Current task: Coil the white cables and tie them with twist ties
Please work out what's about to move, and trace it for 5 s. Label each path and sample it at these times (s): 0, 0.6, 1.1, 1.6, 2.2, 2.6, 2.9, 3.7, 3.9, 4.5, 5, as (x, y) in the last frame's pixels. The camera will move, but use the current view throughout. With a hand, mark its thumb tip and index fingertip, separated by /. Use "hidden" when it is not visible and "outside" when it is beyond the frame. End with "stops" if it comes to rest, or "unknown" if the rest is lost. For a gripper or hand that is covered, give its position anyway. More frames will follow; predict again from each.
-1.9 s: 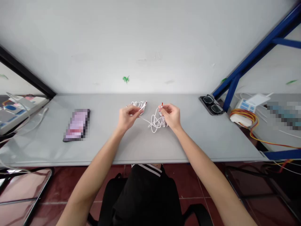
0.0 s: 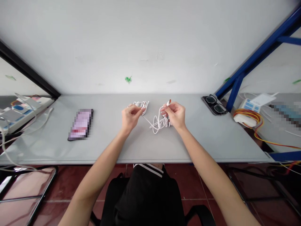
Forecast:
white USB cable: (156, 122) (150, 114) (150, 112) (150, 115) (147, 120) (149, 112) (150, 111) (153, 111) (153, 109) (154, 114) (154, 112)
left hand: (145, 108)/(142, 111) (129, 100)/(127, 101) (134, 102)/(135, 97) (133, 100)/(134, 106) (142, 113)/(136, 120) (137, 102)/(140, 109) (133, 100)/(135, 110) (136, 101)/(141, 110) (136, 101)/(141, 110) (135, 100)/(138, 110) (134, 101)/(138, 109)
right hand: (163, 105)/(164, 108) (168, 104)/(167, 99) (169, 101)/(170, 104) (175, 99)/(169, 108) (172, 100)/(165, 108) (156, 114)/(157, 106) (160, 114)/(160, 110) (164, 107)/(165, 111) (168, 110)/(170, 110) (152, 116)/(160, 117) (158, 107)/(164, 114)

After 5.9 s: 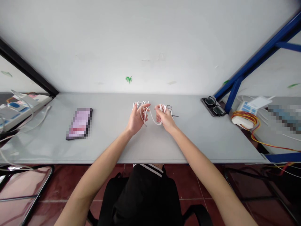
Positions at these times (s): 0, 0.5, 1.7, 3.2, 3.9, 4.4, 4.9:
white USB cable: (153, 117) (152, 108) (156, 112) (152, 115) stops
black twist tie: (169, 107) (169, 107) (169, 107) (170, 108) (171, 104) (162, 102) (156, 106)
left hand: (137, 102)/(150, 106) (149, 108)/(153, 105) (155, 121)/(154, 123) (155, 120)/(149, 122) (155, 120)/(149, 122) (157, 118)/(149, 123) (156, 116)/(150, 121)
right hand: (155, 106)/(156, 110) (146, 107)/(147, 110) (150, 110)/(156, 109) (174, 109)/(173, 110) (175, 106)/(173, 107) (163, 104)/(163, 105) (156, 108)/(156, 109)

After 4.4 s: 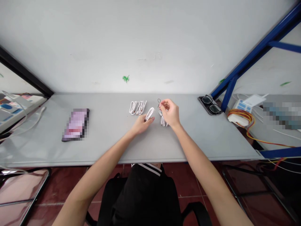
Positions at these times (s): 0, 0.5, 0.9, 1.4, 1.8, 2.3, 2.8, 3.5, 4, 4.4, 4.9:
black twist tie: (159, 102) (153, 106) (148, 109) (147, 114) stops
left hand: (155, 118)/(147, 123) (153, 116)/(148, 121) (151, 117)/(149, 119) (145, 106)/(146, 118) (146, 107)/(144, 119) (147, 108)/(146, 118) (149, 108)/(144, 117) (146, 108)/(144, 117) stops
right hand: (161, 104)/(161, 105) (153, 107)/(154, 109) (150, 111)/(151, 113) (147, 115)/(150, 115) (146, 117)/(146, 116) (150, 115)/(149, 120) (148, 115)/(150, 120) (148, 116)/(148, 117) (149, 112)/(151, 117) (148, 116)/(149, 116) (150, 114)/(152, 117)

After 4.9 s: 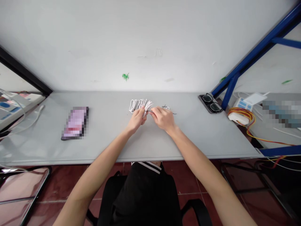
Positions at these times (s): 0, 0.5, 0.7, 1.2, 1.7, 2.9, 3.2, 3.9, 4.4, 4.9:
white USB cable: (147, 108) (149, 107) (148, 107) (149, 109) (149, 108) (152, 110) (154, 118) (158, 119) stops
black twist tie: (148, 111) (147, 112) (147, 111) (147, 112) (148, 113) (153, 112) (154, 118) (157, 114) hidden hidden
left hand: (146, 105)/(144, 116) (148, 106)/(144, 115) (146, 105)/(145, 115) (147, 105)/(143, 116) (147, 107)/(145, 117) (152, 112)/(150, 118) (155, 118)/(152, 123) (149, 116)/(151, 112) (145, 113)/(143, 112) (145, 116)/(145, 115)
right hand: (150, 112)/(152, 115) (149, 112)/(151, 117) (150, 112)/(149, 117) (148, 115)/(150, 117) (149, 112)/(150, 120) (154, 108)/(155, 114) (170, 101)/(168, 101) (166, 104)/(164, 104) (154, 112)/(152, 113) (152, 113)/(151, 113)

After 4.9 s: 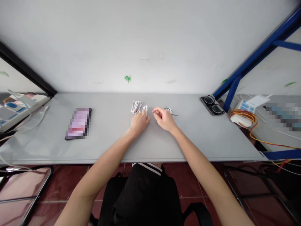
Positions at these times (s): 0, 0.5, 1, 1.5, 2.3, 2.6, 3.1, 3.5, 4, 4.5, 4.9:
white USB cable: (145, 110) (153, 108) (150, 110) (154, 111) (154, 112) (155, 112) (157, 110) (159, 108) (156, 110) stops
left hand: (146, 117)/(146, 116) (156, 117)/(154, 116) (157, 118)/(149, 117) (153, 110)/(150, 110) (149, 107)/(148, 111) (149, 108)/(151, 109) (147, 106)/(147, 111) (141, 104)/(141, 110) (150, 108)/(140, 114) (142, 104)/(133, 113) (140, 102)/(131, 111)
right hand: (154, 114)/(152, 114) (154, 109)/(152, 110) (151, 112)/(152, 112) (153, 111)/(156, 112) (155, 108)/(157, 110) (157, 107)/(159, 109) (161, 104)/(163, 108) (169, 101)/(169, 106) (161, 104)/(161, 108) (167, 101)/(168, 107) (166, 100)/(163, 105)

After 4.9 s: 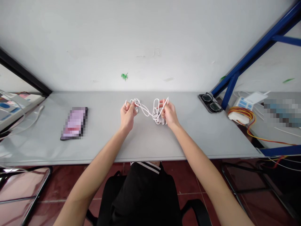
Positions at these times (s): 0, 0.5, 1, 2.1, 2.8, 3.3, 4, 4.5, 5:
white USB cable: (150, 110) (148, 108) (149, 108) (149, 100) (148, 103) (149, 103) (148, 98) (152, 95) (152, 104)
left hand: (136, 101)/(127, 110) (131, 100)/(126, 107) (126, 98)/(127, 106) (103, 93)/(104, 94) (114, 94)/(117, 96) (117, 96)/(119, 97) (113, 94)/(116, 98) (99, 91)/(102, 94) (86, 91)/(89, 95)
right hand: (163, 98)/(160, 103) (171, 95)/(167, 104) (176, 93)/(174, 97) (194, 89)/(193, 95) (179, 96)/(179, 98) (179, 96)/(178, 99) (181, 94)/(181, 99) (214, 88)/(209, 96) (222, 91)/(219, 98)

